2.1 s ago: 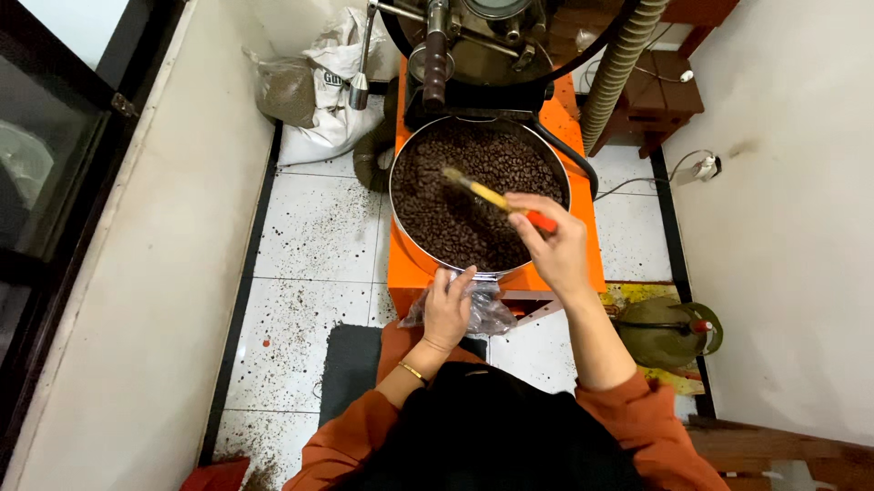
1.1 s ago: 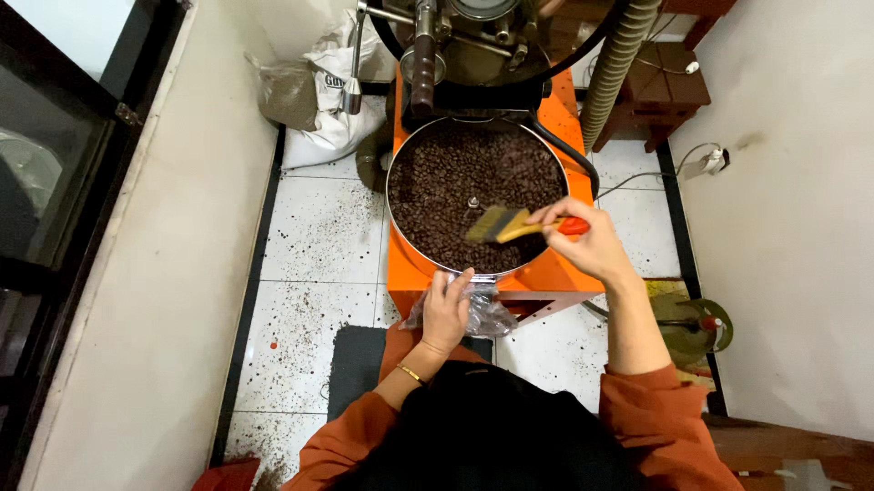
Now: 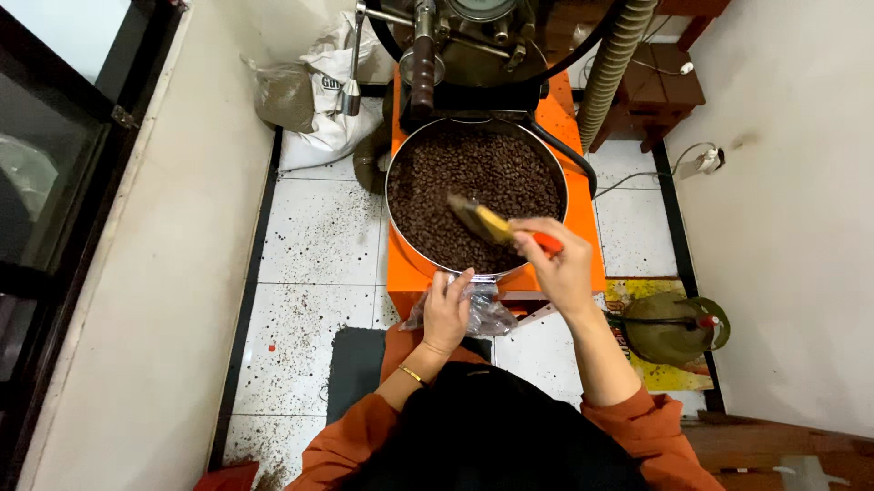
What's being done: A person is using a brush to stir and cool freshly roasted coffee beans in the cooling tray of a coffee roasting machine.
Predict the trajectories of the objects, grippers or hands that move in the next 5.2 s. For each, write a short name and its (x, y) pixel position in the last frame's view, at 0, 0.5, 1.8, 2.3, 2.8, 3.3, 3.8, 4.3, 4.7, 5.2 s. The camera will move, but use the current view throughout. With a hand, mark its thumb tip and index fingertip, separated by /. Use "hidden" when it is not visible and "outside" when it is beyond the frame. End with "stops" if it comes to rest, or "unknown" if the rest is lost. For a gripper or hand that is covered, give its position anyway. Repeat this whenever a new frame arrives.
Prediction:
yellow paintbrush with red-tipped handle: (501, 225) (481, 163) (516, 207) (502, 223) (476, 160) (467, 208) (530, 191) (509, 216) (508, 201) (458, 183)
right hand: (513, 236)/(509, 232) (492, 171)/(490, 169) (508, 227)/(511, 218) (513, 233)/(509, 231) (488, 166)/(485, 164) (478, 212)/(484, 204) (547, 197)/(547, 195) (505, 235)/(509, 226) (523, 213)/(517, 210) (472, 185)/(475, 176)

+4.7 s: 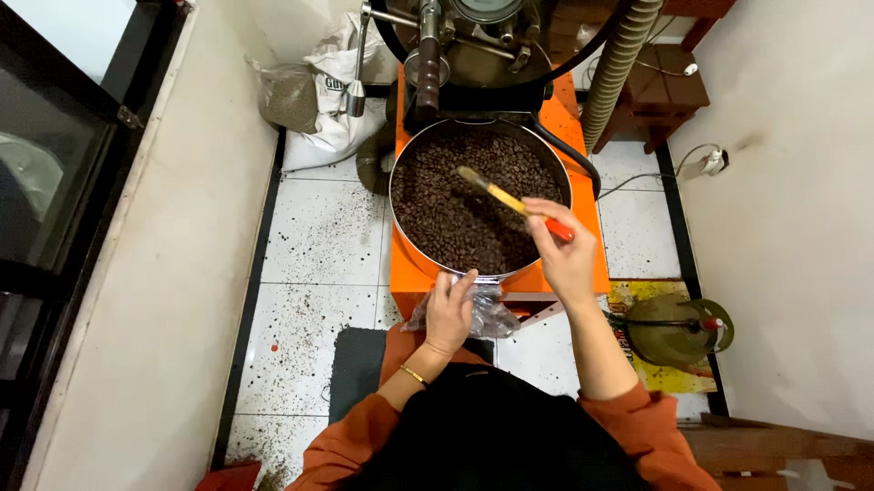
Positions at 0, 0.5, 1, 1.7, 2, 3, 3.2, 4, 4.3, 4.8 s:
yellow paintbrush with red-tipped handle: (512, 203) (461, 184) (513, 227) (522, 196) (509, 226) (470, 212) (499, 226) (522, 202) (502, 235) (493, 168)
right hand: (526, 215)/(521, 212) (475, 186)/(478, 177) (533, 238)/(534, 230) (519, 215)/(523, 207) (514, 240)/(517, 233) (485, 220)/(483, 216) (518, 232)/(515, 229) (517, 225)/(522, 213) (505, 249)/(505, 243) (505, 174)/(506, 172)

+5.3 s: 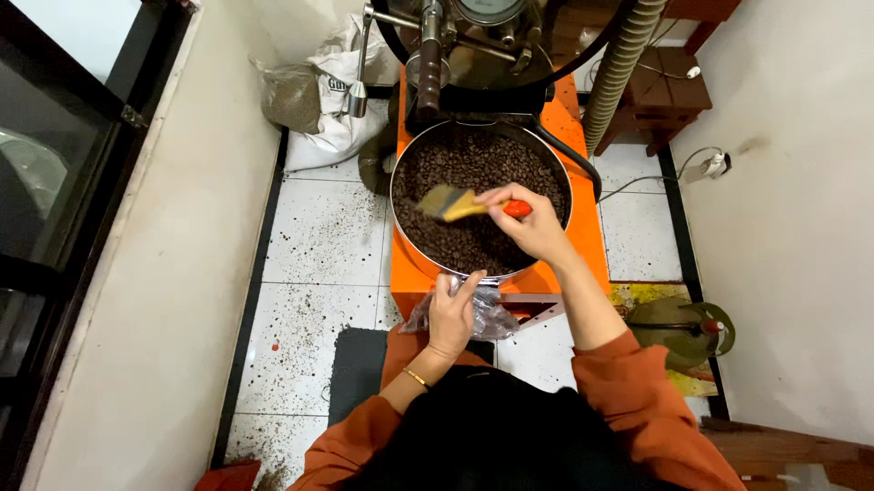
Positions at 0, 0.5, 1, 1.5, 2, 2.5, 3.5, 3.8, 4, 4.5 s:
yellow paintbrush with red-tipped handle: (470, 206) (536, 201) (526, 210) (510, 219) (469, 185) (497, 225) (504, 226) (500, 216) (506, 179) (461, 199)
right hand: (484, 210)/(483, 208) (555, 203)/(555, 201) (518, 232)/(523, 224) (523, 231)/(519, 226) (482, 190)/(485, 184) (510, 232)/(511, 225) (506, 239)/(507, 237) (511, 228)/(509, 225) (510, 195)/(511, 190) (472, 207)/(474, 202)

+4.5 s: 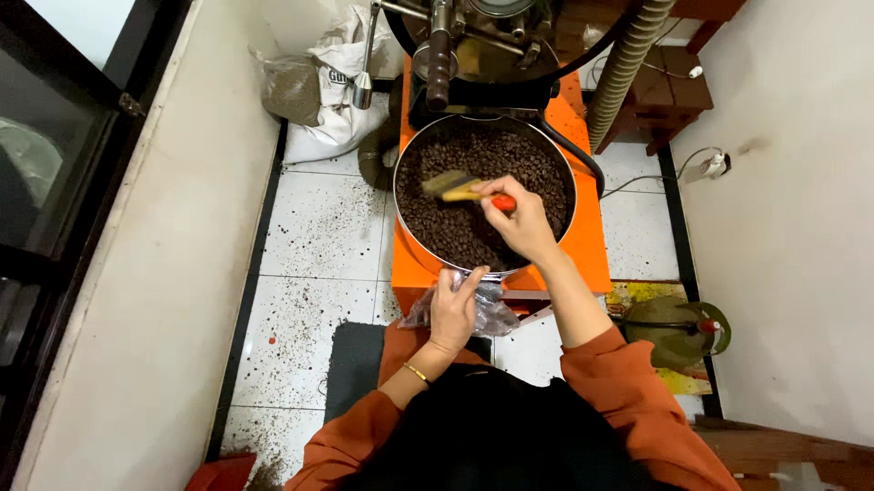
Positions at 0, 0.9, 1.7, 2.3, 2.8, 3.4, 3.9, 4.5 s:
yellow paintbrush with red-tipped handle: (466, 192) (542, 168) (532, 198) (468, 179) (517, 220) (527, 205) (528, 204) (467, 181)
right hand: (477, 201)/(479, 196) (551, 189)/(551, 182) (545, 210)/(541, 206) (479, 184)/(483, 179) (536, 224)/(538, 225) (520, 225)/(528, 215) (541, 218)/(537, 213) (478, 190)/(478, 183)

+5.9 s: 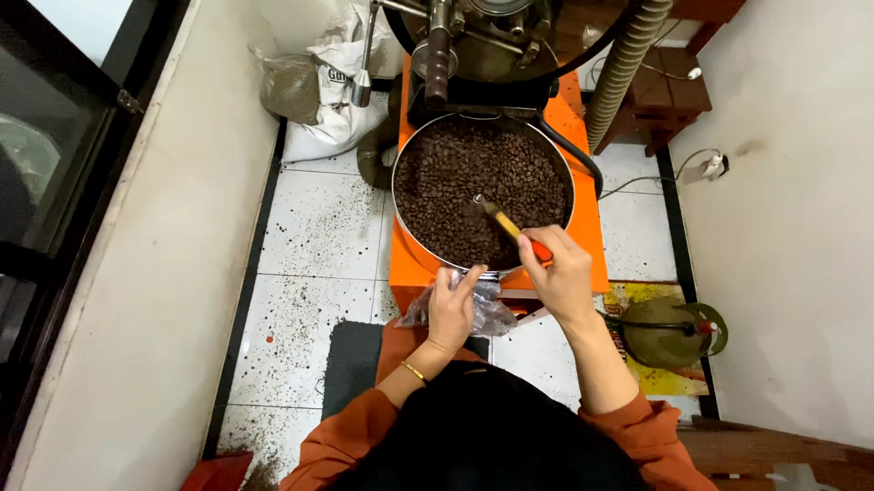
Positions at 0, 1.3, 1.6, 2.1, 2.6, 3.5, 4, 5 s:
yellow paintbrush with red-tipped handle: (511, 228) (506, 232) (544, 180) (502, 224) (481, 186) (519, 201) (520, 199) (496, 227)
right hand: (519, 239)/(519, 239) (532, 237)/(531, 236) (552, 195)/(557, 187) (507, 224)/(511, 229) (510, 175)/(501, 176) (517, 215)/(522, 211) (532, 212)/(531, 208) (515, 236)/(517, 230)

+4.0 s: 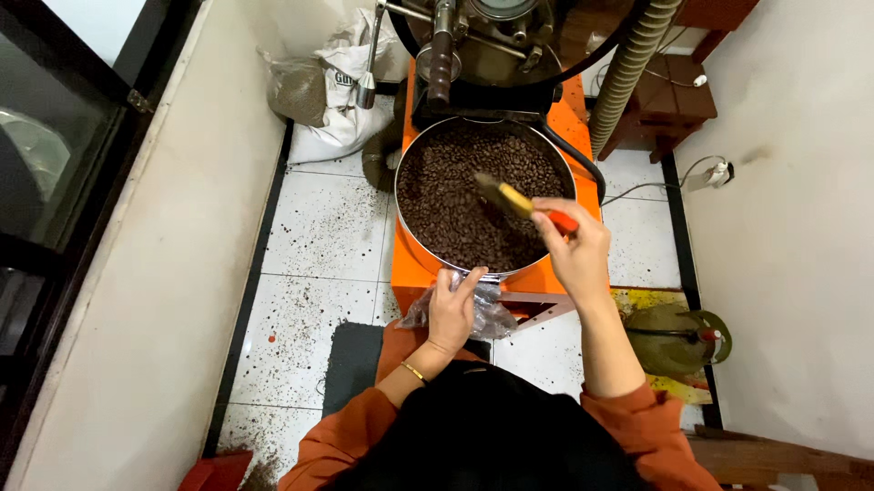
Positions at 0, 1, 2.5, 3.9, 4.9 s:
yellow paintbrush with red-tipped handle: (522, 202) (497, 229) (479, 163) (529, 210) (474, 177)
right hand: (533, 214)/(532, 210) (516, 238)/(518, 232) (493, 170)/(492, 164) (531, 222)/(536, 219) (487, 181)/(489, 175)

